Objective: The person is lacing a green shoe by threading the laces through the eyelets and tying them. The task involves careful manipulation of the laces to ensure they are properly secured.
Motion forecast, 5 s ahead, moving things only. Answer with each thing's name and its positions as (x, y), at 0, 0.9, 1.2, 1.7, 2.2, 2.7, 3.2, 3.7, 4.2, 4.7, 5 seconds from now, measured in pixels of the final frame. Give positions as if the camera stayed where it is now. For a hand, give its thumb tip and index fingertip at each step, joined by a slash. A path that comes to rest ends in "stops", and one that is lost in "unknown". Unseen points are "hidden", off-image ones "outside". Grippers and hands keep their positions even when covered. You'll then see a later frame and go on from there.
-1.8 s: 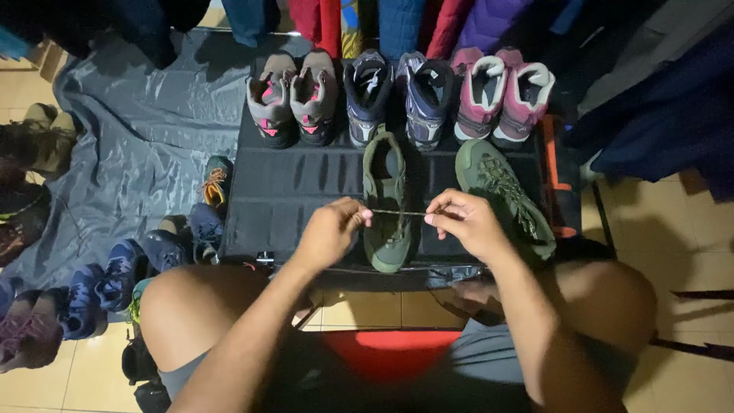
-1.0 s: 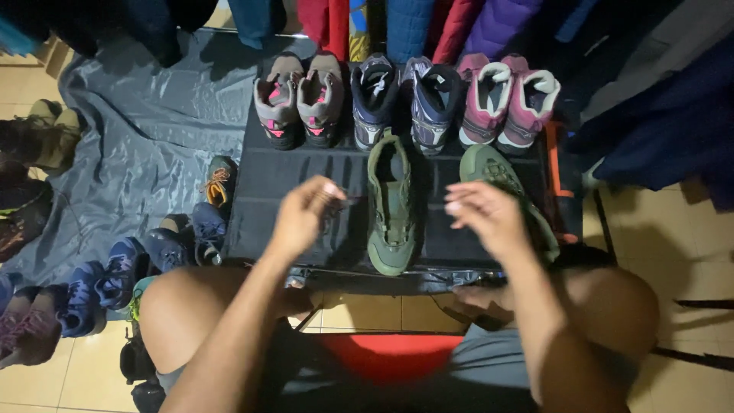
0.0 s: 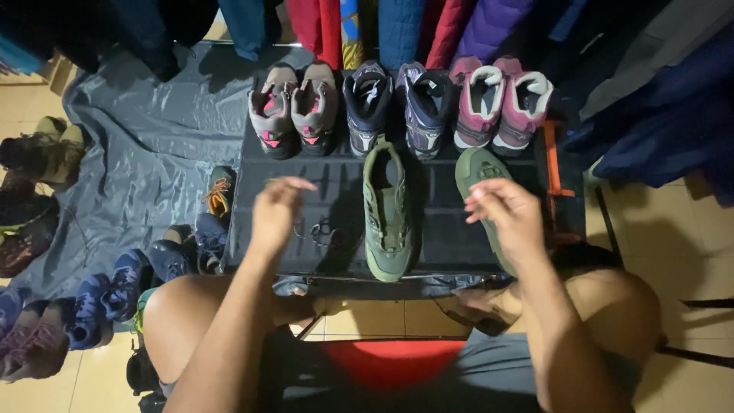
green speckled shoelace: (327, 233) (370, 203) (371, 205) (406, 229) (402, 232) (392, 236) (392, 242) (397, 249) (400, 264) (398, 260) (400, 239)
left hand: (295, 190)/(314, 191) (312, 188)/(322, 191) (310, 187)/(320, 192) (401, 234)/(401, 223) (399, 231)/(398, 226) (394, 232)/(392, 233) (398, 239)/(401, 242) (394, 244)/(396, 243) (404, 276)/(394, 268) (393, 265)/(397, 263) (397, 234)/(402, 233)
right hand: (477, 193)/(472, 188) (430, 222)/(427, 231) (426, 233)/(422, 226) (413, 237)/(409, 235) (408, 234)/(403, 234) (398, 239)/(395, 231) (396, 249)/(399, 249) (402, 254)/(401, 251) (409, 276)/(407, 267) (408, 271)/(409, 267) (406, 246)/(406, 236)

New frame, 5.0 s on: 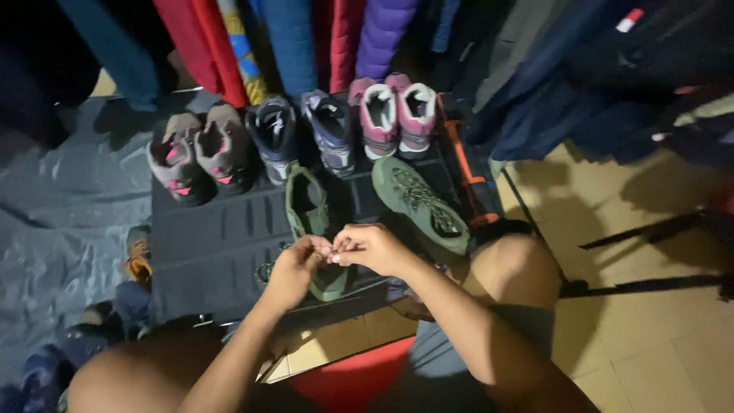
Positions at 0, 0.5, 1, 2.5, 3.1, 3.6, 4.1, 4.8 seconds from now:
green speckled shoelace: (330, 256) (329, 271) (322, 255) (325, 252) (325, 267) (326, 268) (333, 293) (326, 269)
left hand: (327, 252)/(332, 249) (333, 270)/(333, 266) (321, 251)/(326, 243) (319, 252)/(316, 250) (325, 264)/(321, 265) (328, 266)/(327, 271) (334, 298)/(341, 290) (329, 269)/(326, 272)
right hand: (337, 261)/(335, 251) (336, 277)/(340, 273) (325, 254)/(327, 251) (337, 261)/(331, 257) (335, 275)/(331, 274) (335, 270)/(337, 272) (337, 296)/(340, 295) (332, 274)/(331, 271)

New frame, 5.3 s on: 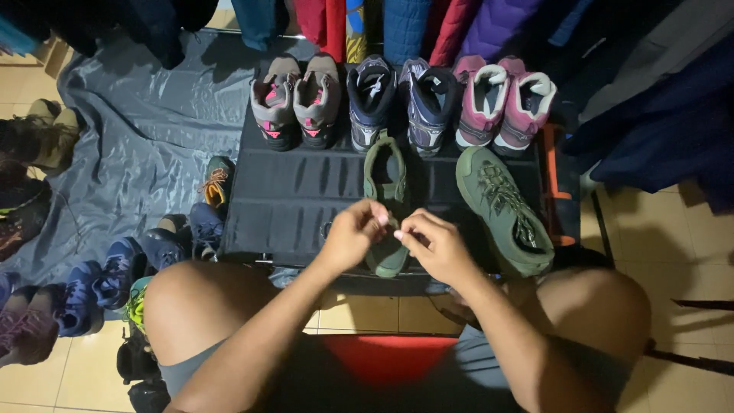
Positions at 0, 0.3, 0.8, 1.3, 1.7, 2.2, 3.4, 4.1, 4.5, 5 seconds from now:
green speckled shoelace: (392, 226) (397, 218) (398, 208) (400, 202) (395, 173) (360, 211) (315, 210) (305, 209) stops
left hand: (384, 218)/(388, 219) (387, 217)/(396, 218) (360, 201)/(360, 201) (349, 199)/(356, 197) (258, 165)/(259, 171) (420, 266)/(416, 236) (396, 252)/(401, 243) (387, 248)/(388, 241) (380, 248)/(377, 243) (379, 246)/(378, 244)
right hand: (401, 233)/(403, 236) (397, 231)/(399, 217) (433, 215)/(430, 223) (443, 216)/(447, 220) (522, 175)/(531, 189) (407, 227)/(405, 236) (402, 251)/(401, 239) (398, 236)/(399, 236) (399, 250)/(391, 242) (397, 252)/(391, 247)

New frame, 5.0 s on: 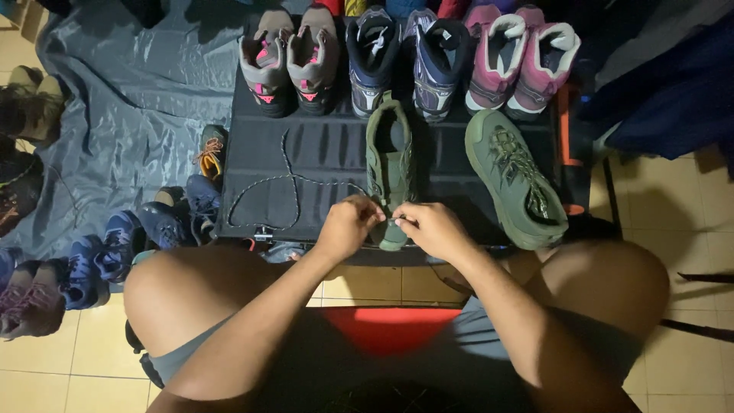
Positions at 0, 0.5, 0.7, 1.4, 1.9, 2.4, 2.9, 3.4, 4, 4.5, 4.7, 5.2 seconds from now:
green speckled shoelace: (298, 179) (296, 178) (298, 178) (297, 179) (424, 214) (417, 211) (363, 228) (362, 208) (368, 216) (392, 219) (409, 193) (425, 198)
left hand: (382, 218)/(381, 216) (385, 219)/(381, 217) (384, 224)/(384, 220) (392, 224)/(389, 219) (395, 225)/(392, 219) (390, 229)/(389, 218) (335, 180)/(309, 177) (262, 142)/(251, 125) (92, 113)/(48, 95) (330, 162)/(346, 166) (398, 186)/(402, 181) (413, 206)/(419, 196)
right hand: (401, 224)/(394, 219) (399, 224)/(393, 220) (399, 224)/(392, 222) (406, 221)/(403, 219) (492, 155)/(490, 153) (442, 215)/(447, 217) (415, 235)/(417, 217) (458, 210)/(456, 200) (517, 155)/(497, 143) (447, 178)/(444, 175) (418, 187)/(418, 179) (427, 180)/(423, 177)

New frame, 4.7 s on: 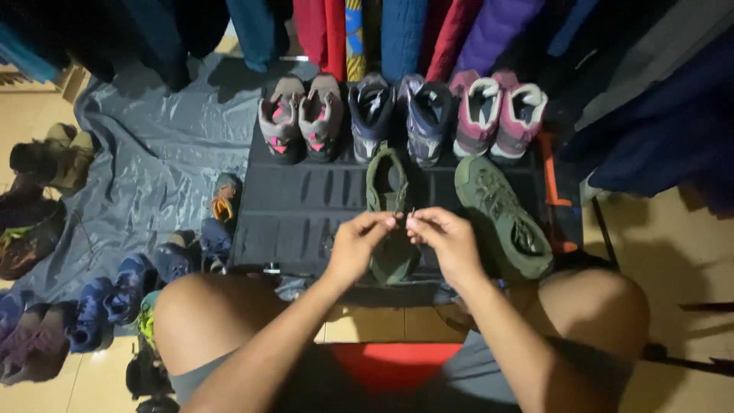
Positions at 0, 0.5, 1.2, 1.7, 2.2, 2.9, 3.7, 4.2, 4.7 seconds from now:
green speckled shoelace: (404, 227) (418, 231) (400, 240) (419, 219) (475, 220) (408, 239) (398, 236) (395, 234) (397, 226)
left hand: (394, 221)/(397, 217) (408, 238)/(413, 229) (398, 231)/(400, 218) (414, 223)/(418, 242) (412, 249)/(419, 256) (406, 228)/(412, 223) (399, 222)/(403, 216) (397, 225)/(400, 219) (396, 212)/(397, 206)
right hand: (412, 222)/(412, 215) (420, 215)/(416, 213) (400, 233)/(399, 231) (429, 206)/(426, 209) (617, 171)/(622, 182) (417, 246)/(418, 244) (400, 253)/(400, 250) (402, 241)/(402, 243) (403, 247)/(404, 249)

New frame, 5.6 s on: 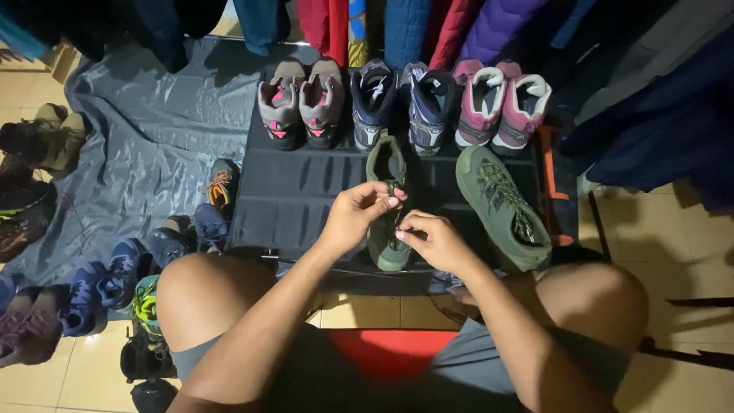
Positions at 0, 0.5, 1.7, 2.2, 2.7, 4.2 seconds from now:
green speckled shoelace: (397, 213) (453, 178) (413, 182) (408, 178) (416, 153) (367, 227)
left hand: (402, 200)/(402, 192) (399, 209)/(390, 217) (415, 249)/(402, 249) (416, 280)/(422, 263) (388, 224)/(391, 222) (392, 245)/(392, 235)
right hand: (401, 236)/(401, 237) (588, 128)/(576, 129) (433, 64)/(434, 65) (402, 42)/(398, 43) (451, 33)/(450, 26) (413, 240)/(409, 239)

